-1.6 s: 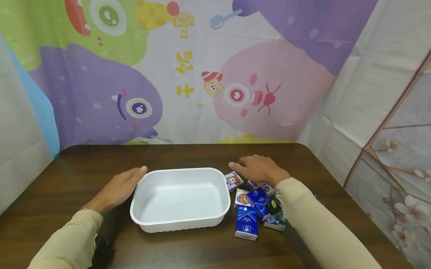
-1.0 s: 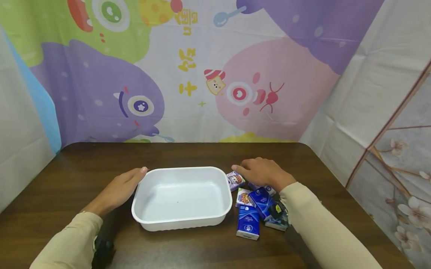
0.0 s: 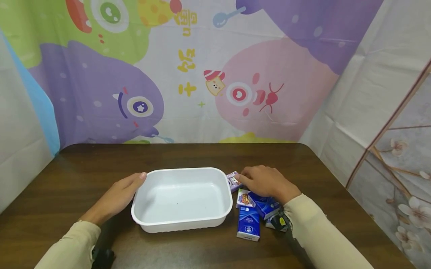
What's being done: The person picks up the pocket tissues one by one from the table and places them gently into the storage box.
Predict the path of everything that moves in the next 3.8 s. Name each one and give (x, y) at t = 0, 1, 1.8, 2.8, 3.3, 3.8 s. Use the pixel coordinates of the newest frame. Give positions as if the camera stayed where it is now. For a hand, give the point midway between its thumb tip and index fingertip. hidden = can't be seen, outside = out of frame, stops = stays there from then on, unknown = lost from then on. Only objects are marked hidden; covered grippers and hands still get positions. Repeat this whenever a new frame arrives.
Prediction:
left hand: (148, 172) (149, 173) (153, 175) (153, 176) stops
right hand: (235, 175) (236, 178) (237, 182) (237, 184) (239, 185) (240, 189)

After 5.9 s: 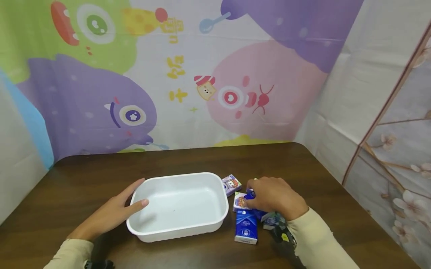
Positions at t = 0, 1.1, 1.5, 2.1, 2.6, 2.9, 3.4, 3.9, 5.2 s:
dark blue pocket tissue pack: (255, 203) (255, 202) (254, 203) (254, 203) (254, 202) (252, 200) (249, 200) (246, 199) (242, 193)
right hand: (242, 195) (241, 195) (241, 196) (240, 195) (239, 193) (239, 190) (237, 188) (235, 187) (232, 182)

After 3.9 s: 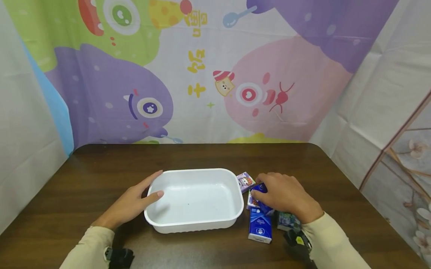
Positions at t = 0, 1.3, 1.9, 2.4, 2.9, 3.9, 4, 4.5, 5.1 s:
dark blue pocket tissue pack: (261, 198) (258, 192) (254, 187) (248, 185) (244, 184) (226, 184) (223, 186) (218, 191) (217, 192)
right hand: (250, 185) (247, 180) (243, 176) (238, 174) (234, 172) (217, 173) (215, 174) (210, 182) (210, 186)

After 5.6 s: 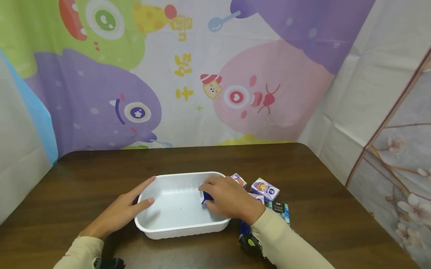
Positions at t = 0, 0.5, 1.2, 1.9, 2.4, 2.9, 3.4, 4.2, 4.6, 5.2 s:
right hand: (201, 192) (207, 184) (231, 178) (236, 180) (228, 184) (224, 185) (225, 186) (228, 184) stops

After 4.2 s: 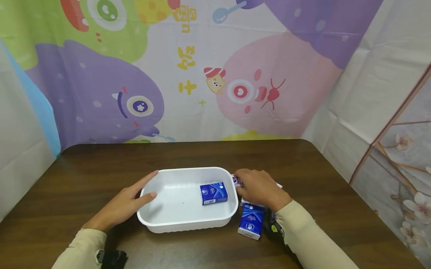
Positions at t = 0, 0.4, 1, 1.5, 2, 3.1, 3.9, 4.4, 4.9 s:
lilac cartoon pocket tissue pack: (238, 181) (237, 180) (237, 180) (239, 176) (240, 172) (238, 165) (231, 164) (214, 175) (211, 181)
right hand: (231, 180) (231, 178) (232, 178) (234, 175) (236, 170) (238, 163) (231, 162) (214, 172) (210, 178)

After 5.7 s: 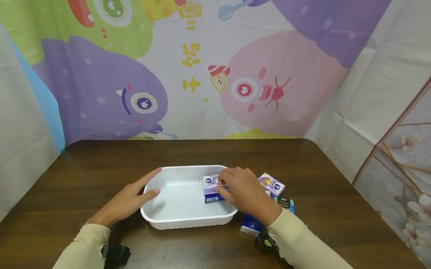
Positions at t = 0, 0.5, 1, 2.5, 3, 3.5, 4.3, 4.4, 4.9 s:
right hand: (215, 182) (216, 183) (217, 182) (229, 172) (234, 171) (238, 171) (241, 181) (241, 183) (240, 189)

